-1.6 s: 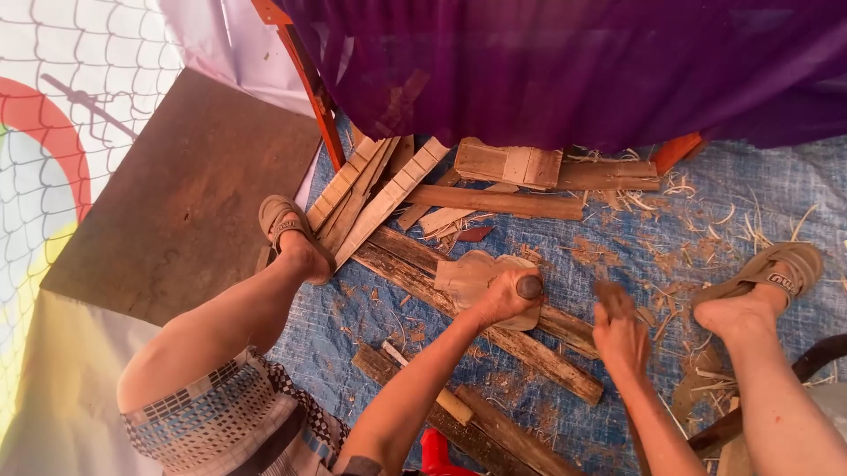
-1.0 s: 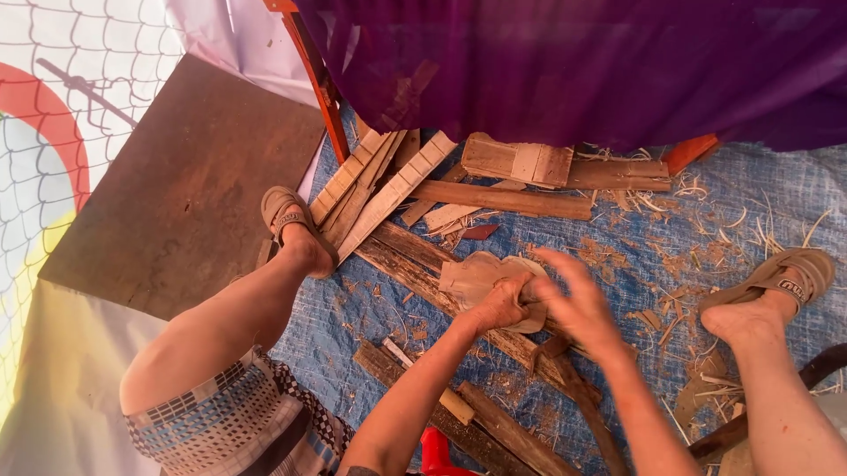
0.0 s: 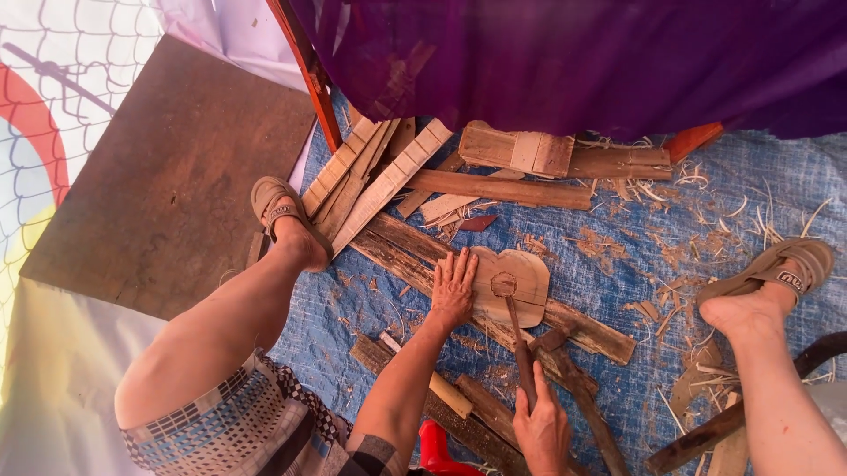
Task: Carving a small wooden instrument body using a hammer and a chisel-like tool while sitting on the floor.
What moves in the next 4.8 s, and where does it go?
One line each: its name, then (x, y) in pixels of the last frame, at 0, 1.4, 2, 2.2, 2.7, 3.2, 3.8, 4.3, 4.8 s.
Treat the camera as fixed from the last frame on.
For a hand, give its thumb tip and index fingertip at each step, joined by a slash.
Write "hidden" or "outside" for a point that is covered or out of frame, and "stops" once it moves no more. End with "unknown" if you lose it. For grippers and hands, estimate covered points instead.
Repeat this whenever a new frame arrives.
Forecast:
chisel with dark wooden handle: (520, 346) (546, 308) (577, 323) (563, 323) (549, 315) (548, 306) (533, 284) stops
left hand: (470, 289)/(474, 255) (486, 326)/(464, 258) (471, 330)/(486, 264) (472, 329)/(488, 264) (516, 328)/(521, 259) (552, 334)/(561, 288) (546, 304)/(562, 279) stops
right hand: (523, 398)/(541, 365) (537, 302)/(545, 294) (601, 335)/(606, 325) (579, 333)/(583, 323) (546, 318)/(552, 310) (540, 305)/(545, 297) (515, 350)/(543, 304) (522, 341)/(539, 309) (523, 340)/(538, 300)

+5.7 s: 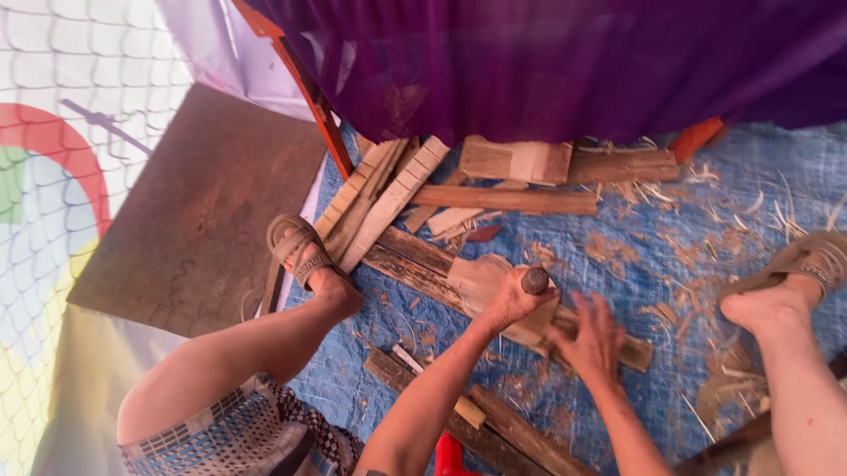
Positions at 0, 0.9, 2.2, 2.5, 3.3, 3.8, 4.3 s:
chisel with dark wooden handle: (533, 282) (542, 282) (546, 275) (549, 266) (542, 270) (539, 271) (540, 278)
claw hammer with wooden handle: (585, 370) (666, 313) (634, 320) (625, 294) (731, 281) (670, 286) (571, 346)
left hand: (559, 294)/(545, 289) (563, 297)/(559, 284) (568, 285)/(560, 284) (568, 278)/(562, 267) (568, 283)/(550, 281) (561, 283)/(546, 281) (556, 290)/(554, 282)
right hand: (548, 330)/(572, 290) (642, 319)/(634, 289) (624, 332)/(631, 334) (606, 298)/(611, 292) (689, 287)/(697, 260) (635, 274)/(645, 294) (545, 321)/(571, 334)

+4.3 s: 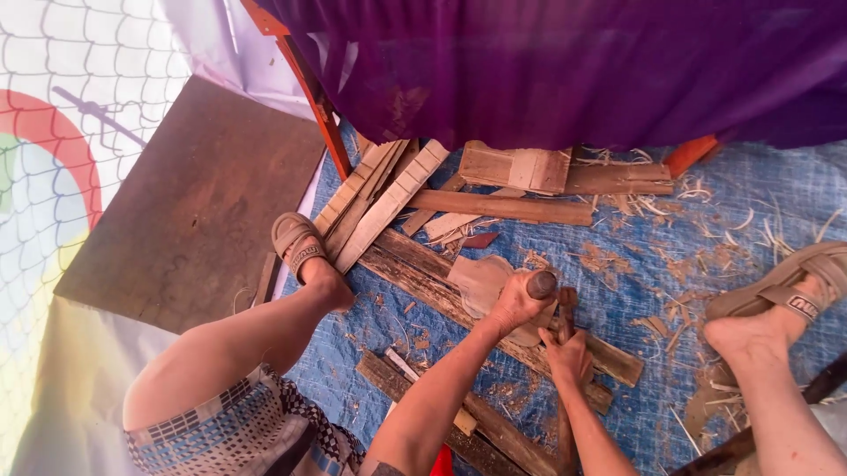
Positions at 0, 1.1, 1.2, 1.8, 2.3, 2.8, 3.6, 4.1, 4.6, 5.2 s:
chisel with dark wooden handle: (539, 287) (594, 337) (582, 330) (536, 274) (539, 285) (537, 283) (542, 311) (555, 340) (576, 358) (573, 351)
claw hammer with wooden handle: (566, 354) (551, 374) (552, 378) (685, 291) (615, 307) (612, 351) (597, 369) (585, 384) stops
small carved wooden instrument body: (498, 295) (498, 295) (498, 295) (498, 295) (498, 295) (498, 295) (508, 310) (504, 313) (500, 308) (502, 305)
left hand: (554, 299)/(552, 291) (597, 351)/(600, 335) (586, 342)/(592, 329) (564, 282)/(549, 281) (562, 295)/(550, 292) (553, 303)/(547, 280) (485, 289)/(483, 267) (467, 282)/(460, 280) stops
right hand: (542, 329)/(566, 343) (804, 268)/(770, 274) (798, 264)/(764, 269) (651, 284)/(667, 280) (595, 315)/(615, 274) (602, 346)/(614, 350) (529, 303)/(538, 308) (579, 351)/(578, 339) (615, 381)/(609, 362) (596, 379)/(593, 352)

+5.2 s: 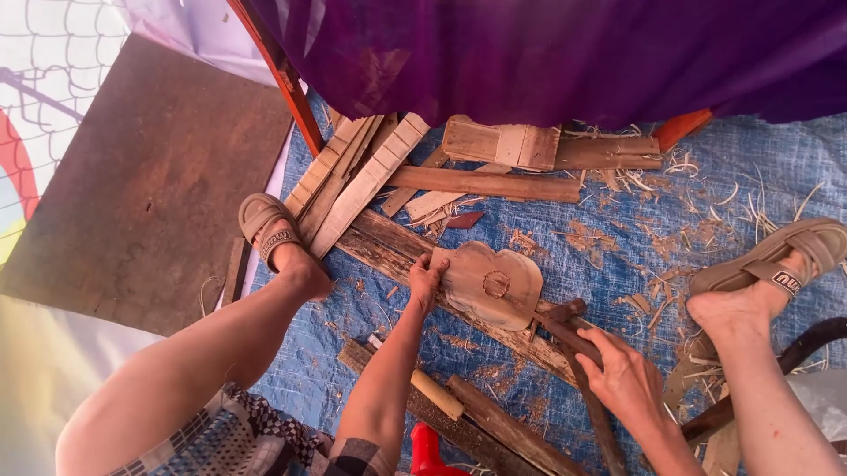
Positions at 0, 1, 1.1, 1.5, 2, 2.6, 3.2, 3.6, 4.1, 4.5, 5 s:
chisel with dark wooden handle: (562, 333) (528, 334) (527, 336) (544, 323) (540, 312) (510, 266) (516, 267) (523, 262) stops
claw hammer with wooden handle: (584, 378) (584, 378) (584, 378) (584, 378) (584, 378) (584, 378) (586, 352) (719, 304) (642, 292) (715, 336) (602, 318)
left hand: (446, 261)/(441, 256) (441, 263)/(426, 231) (471, 272)/(454, 238) (471, 285)/(460, 249) (471, 286)/(462, 248) (545, 281)/(538, 252) (543, 276)/(529, 272) (544, 272)/(535, 267) (550, 277)/(543, 271) (555, 275)/(542, 265) (544, 278)/(540, 266)
right hand: (585, 361)/(583, 333) (546, 357)/(548, 329) (546, 366)/(548, 331) (564, 347)/(562, 319) (557, 327)/(552, 307) (579, 260)/(582, 258) (570, 340)/(580, 333) (659, 261)/(646, 263) (706, 274)/(702, 278) (632, 288)/(633, 324) (717, 280)/(674, 259)

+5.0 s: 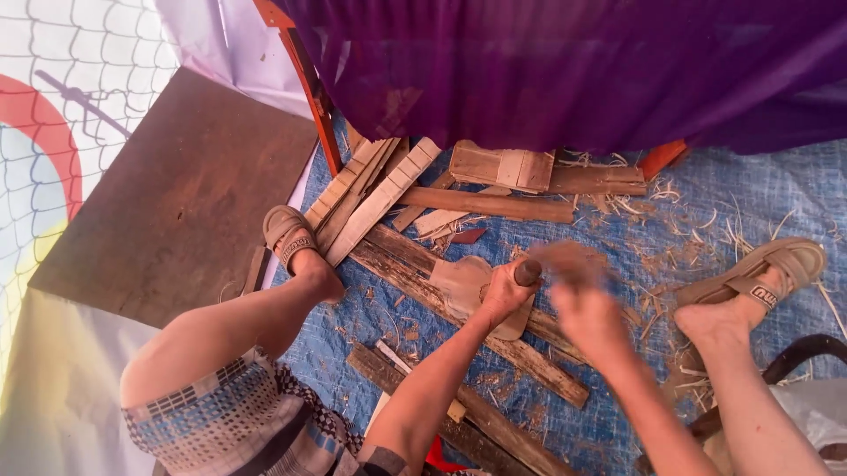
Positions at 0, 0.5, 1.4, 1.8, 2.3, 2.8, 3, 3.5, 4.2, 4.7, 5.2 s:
chisel with dark wooden handle: (524, 275) (521, 275) (516, 298) (558, 339) (539, 333) (540, 355) (546, 340) (544, 316) (542, 313) (526, 284) (527, 275)
claw hammer with wooden handle: (586, 301) (601, 349) (569, 374) (569, 374) (569, 374) (569, 374) (569, 374) (569, 374) (569, 374) (569, 374) (589, 347)
left hand: (540, 285)/(537, 273) (540, 285)/(534, 276) (441, 316)/(445, 276) (441, 304)/(446, 272) (440, 307)/(445, 271) (438, 305)/(444, 271) (437, 309)/(445, 271) (440, 320)/(446, 275) (441, 316)/(448, 272) (550, 301)/(549, 263) (547, 290)/(544, 275)
right hand: (686, 274)/(654, 263) (588, 337)/(605, 339) (515, 292)/(532, 299) (577, 353)/(585, 340) (552, 339)/(573, 348) (559, 367)/(557, 389) (558, 357)/(576, 354) (563, 324)/(576, 321) (553, 319)/(567, 316) (551, 264)/(554, 266) (578, 345)/(588, 342)

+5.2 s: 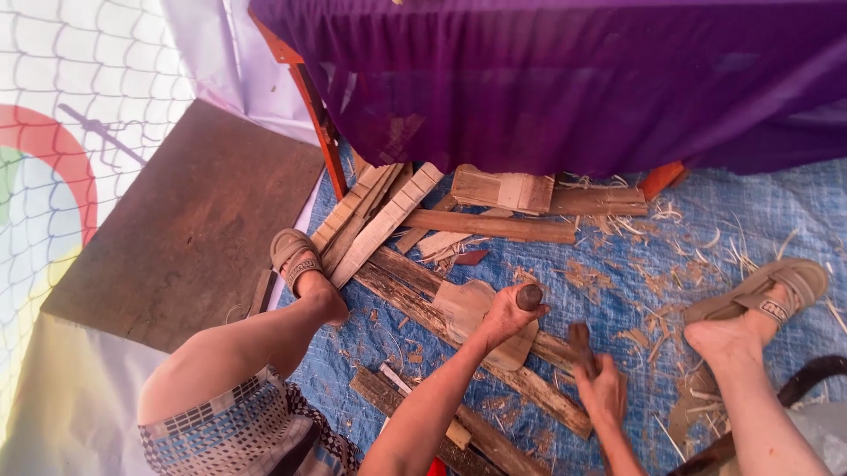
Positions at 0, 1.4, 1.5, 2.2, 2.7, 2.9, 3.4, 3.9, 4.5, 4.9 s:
chisel with dark wooden handle: (527, 299) (523, 304) (526, 300) (525, 297) (535, 291) (527, 296) (539, 338) (545, 394) (525, 384) (528, 388)
claw hammer with wooden handle: (589, 373) (572, 323) (577, 316) (599, 378) (590, 406) stops
left hand: (547, 314)/(543, 300) (544, 314)/(534, 305) (543, 314)/(534, 305) (541, 313)/(539, 294) (551, 310)/(540, 289) (480, 316)/(486, 280) (451, 321)/(458, 286) stops
right hand: (578, 370)/(588, 367) (561, 322)/(571, 329) (571, 312)/(556, 303) (587, 368)/(606, 373) (550, 272)/(562, 252) (527, 268)/(537, 267) (560, 340)/(557, 334) (581, 409)/(572, 418) (529, 409)/(542, 388) (530, 413)/(539, 398)

